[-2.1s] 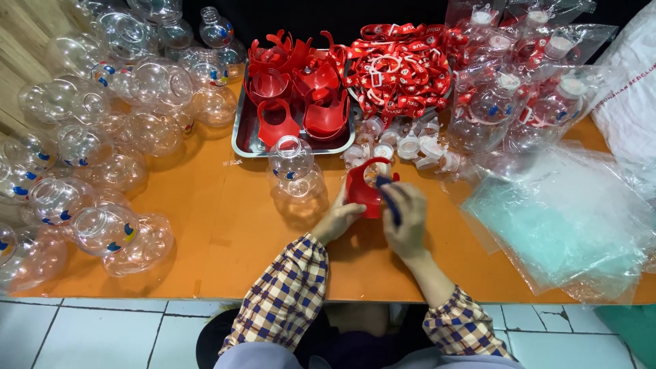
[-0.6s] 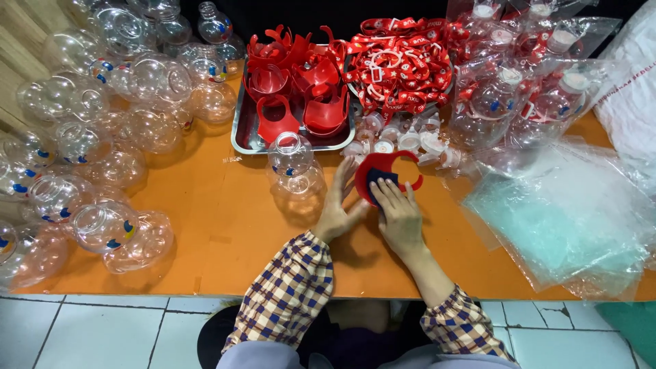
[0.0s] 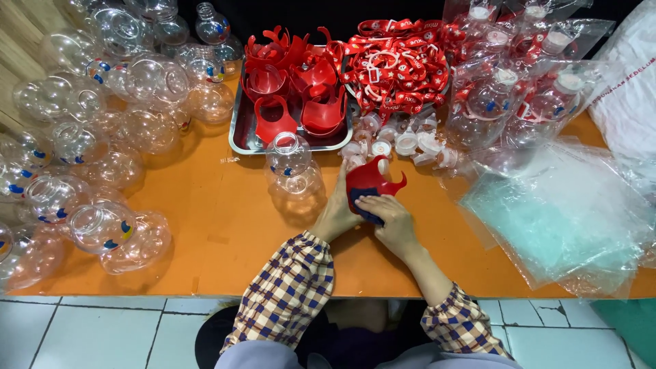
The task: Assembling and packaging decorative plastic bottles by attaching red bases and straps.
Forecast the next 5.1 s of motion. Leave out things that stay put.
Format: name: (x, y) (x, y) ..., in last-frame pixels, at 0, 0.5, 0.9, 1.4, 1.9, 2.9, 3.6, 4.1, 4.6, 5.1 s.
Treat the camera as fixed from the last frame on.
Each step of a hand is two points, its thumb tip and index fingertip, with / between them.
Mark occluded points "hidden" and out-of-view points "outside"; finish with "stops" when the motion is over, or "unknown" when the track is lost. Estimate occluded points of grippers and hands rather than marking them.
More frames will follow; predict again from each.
red plastic bottle base: (370, 181) (376, 187) (377, 183) (380, 187) (378, 186) (376, 188) (380, 188) (381, 188) (378, 195) (374, 192)
left hand: (376, 216)/(346, 161) (374, 216)/(346, 163) (334, 235)/(311, 184) (319, 262)/(298, 211) (314, 275)/(297, 224) (375, 224)/(360, 177) (376, 230)/(361, 179) (377, 228)/(365, 174) stops
right hand: (377, 211)/(356, 205) (359, 213)/(360, 191) (360, 219)/(354, 202) (350, 212)/(364, 184) (354, 221)/(353, 198) (356, 226)/(356, 207) (357, 223)/(357, 198) (352, 222)/(359, 190) (355, 220)/(365, 183) (364, 211)/(367, 189)

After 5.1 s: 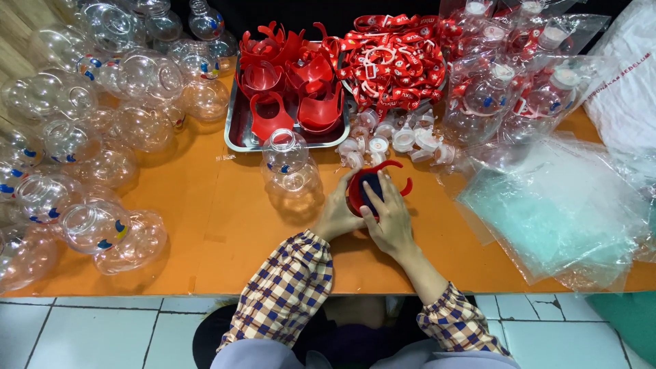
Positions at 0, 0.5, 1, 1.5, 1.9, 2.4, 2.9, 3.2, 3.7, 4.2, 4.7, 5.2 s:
red plastic bottle base: (371, 188) (368, 183) (360, 186) (359, 189) (361, 189) (362, 195) (366, 201) (367, 203) (365, 203) (369, 205) (374, 202) (378, 198)
dark blue cloth: (370, 190) (365, 205) (369, 194) (371, 194) (376, 194) (380, 199) (387, 182) (380, 187) (376, 191) (379, 195) (371, 194) (366, 211)
left hand: (375, 218)/(360, 167) (375, 215)/(354, 162) (374, 213)/(350, 158) (374, 214)/(352, 160) (375, 215)/(351, 163) (373, 221)/(356, 163) (379, 229)/(363, 177) (377, 230)/(363, 179) (377, 228)/(363, 177) (381, 232)/(366, 178) (380, 232)/(366, 185) (383, 232)/(366, 185)
right hand: (361, 206)/(364, 184) (375, 221)/(358, 202) (372, 214)/(361, 199) (373, 217)/(361, 200) (386, 214)/(370, 191) (387, 205)/(377, 186) (386, 211)/(375, 183) (384, 217)/(365, 194) (387, 221)/(366, 197) (388, 216)/(371, 187) (370, 214)/(370, 180) (373, 227)/(363, 212)

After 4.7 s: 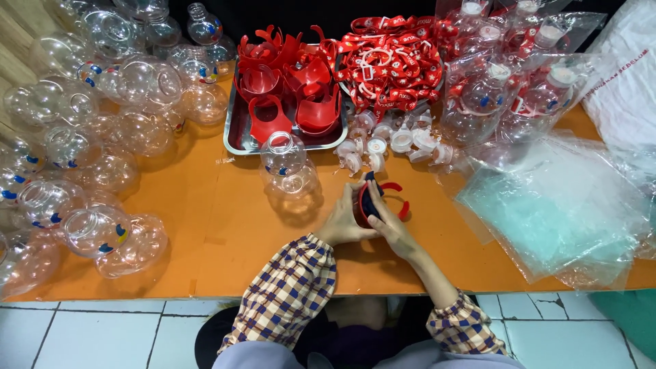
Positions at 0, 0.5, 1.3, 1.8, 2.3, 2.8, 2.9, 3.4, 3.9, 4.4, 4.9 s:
red plastic bottle base: (373, 203) (377, 199) (373, 197) (361, 188) (376, 204) (390, 207) (387, 208) (399, 188) (344, 153) (336, 163) (340, 166)
dark blue cloth: (369, 195) (364, 212) (369, 207) (439, 187) (408, 176) stops
clear duck-face bottle: (288, 169) (288, 169) (288, 169) (288, 169) (288, 169) (288, 169) (288, 169) (321, 188) (346, 198) stops
left hand: (379, 232)/(364, 186) (382, 233)/(364, 186) (379, 235)/(359, 184) (374, 216)/(335, 174) (391, 237)/(358, 188) (310, 175)/(260, 159) (292, 176)/(247, 140) (327, 202)/(301, 162) (348, 224)/(317, 171) (349, 224)/(325, 164) (354, 228)/(333, 167)
right hand: (368, 214)/(369, 181) (372, 228)/(362, 213) (363, 225)/(364, 203) (438, 196)/(440, 178) (401, 197)/(414, 176) (417, 192)/(412, 181) (415, 191)/(410, 180) (431, 171)/(425, 159) (370, 143)/(347, 137) (361, 167)/(337, 166) (369, 172)/(352, 160)

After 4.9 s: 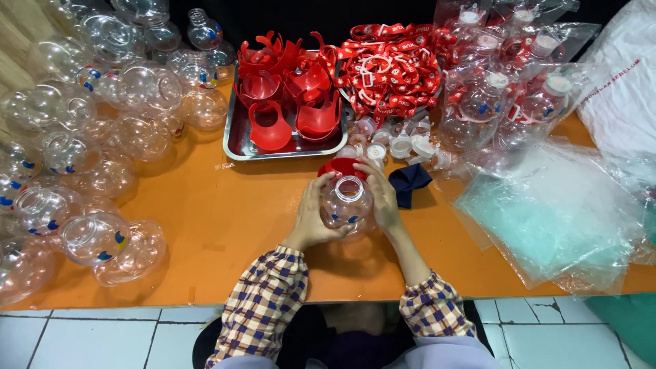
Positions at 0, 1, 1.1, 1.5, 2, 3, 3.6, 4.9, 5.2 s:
red plastic bottle base: (341, 170) (343, 171) (343, 171) (343, 174) (345, 176) (347, 178) (347, 177) (346, 179) (342, 197)
left hand: (355, 232)/(335, 172) (355, 228)/(337, 181) (355, 229)/(336, 181) (357, 234)/(337, 181) (354, 232)/(334, 187) (355, 232)/(332, 198) (353, 231)/(329, 200) (350, 232)/(322, 199) (348, 225)/(318, 198)
right hand: (371, 177)/(353, 164) (354, 176)/(352, 157) (354, 178)/(352, 157) (354, 182)/(357, 159) (351, 182)/(355, 158) (364, 188)/(355, 173) (367, 192)/(354, 176) (366, 183)/(355, 179) (370, 183)/(356, 182)

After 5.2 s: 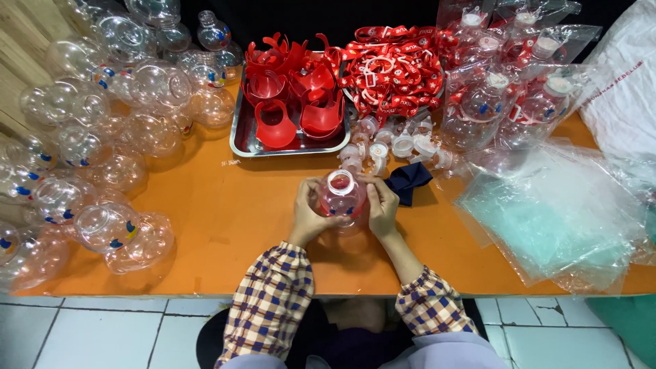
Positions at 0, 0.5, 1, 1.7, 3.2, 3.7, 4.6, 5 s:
white bottle cap: hidden hidden hidden hidden (375, 153) (401, 151) (347, 164) (345, 168)
left hand: (348, 221)/(320, 195) (353, 227)/(330, 183) (354, 228)/(329, 180) (359, 234)/(336, 180) (362, 231)/(339, 175) (357, 221)/(329, 174) stops
right hand: (370, 181)/(357, 180) (374, 181)/(360, 180) (376, 177)/(359, 179) (373, 176)/(377, 150) (373, 158)/(373, 146) (391, 155)/(403, 142) (347, 180)/(345, 165) (343, 185)/(342, 174)

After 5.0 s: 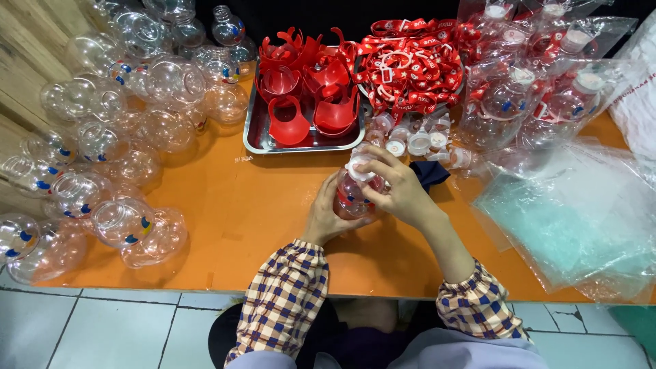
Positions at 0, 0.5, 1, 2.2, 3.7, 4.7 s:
right hand: (359, 184)/(357, 172) (349, 176)/(362, 164) (346, 170)/(371, 166) (346, 175)/(380, 159) (336, 181)/(367, 149) (360, 178)/(370, 164)

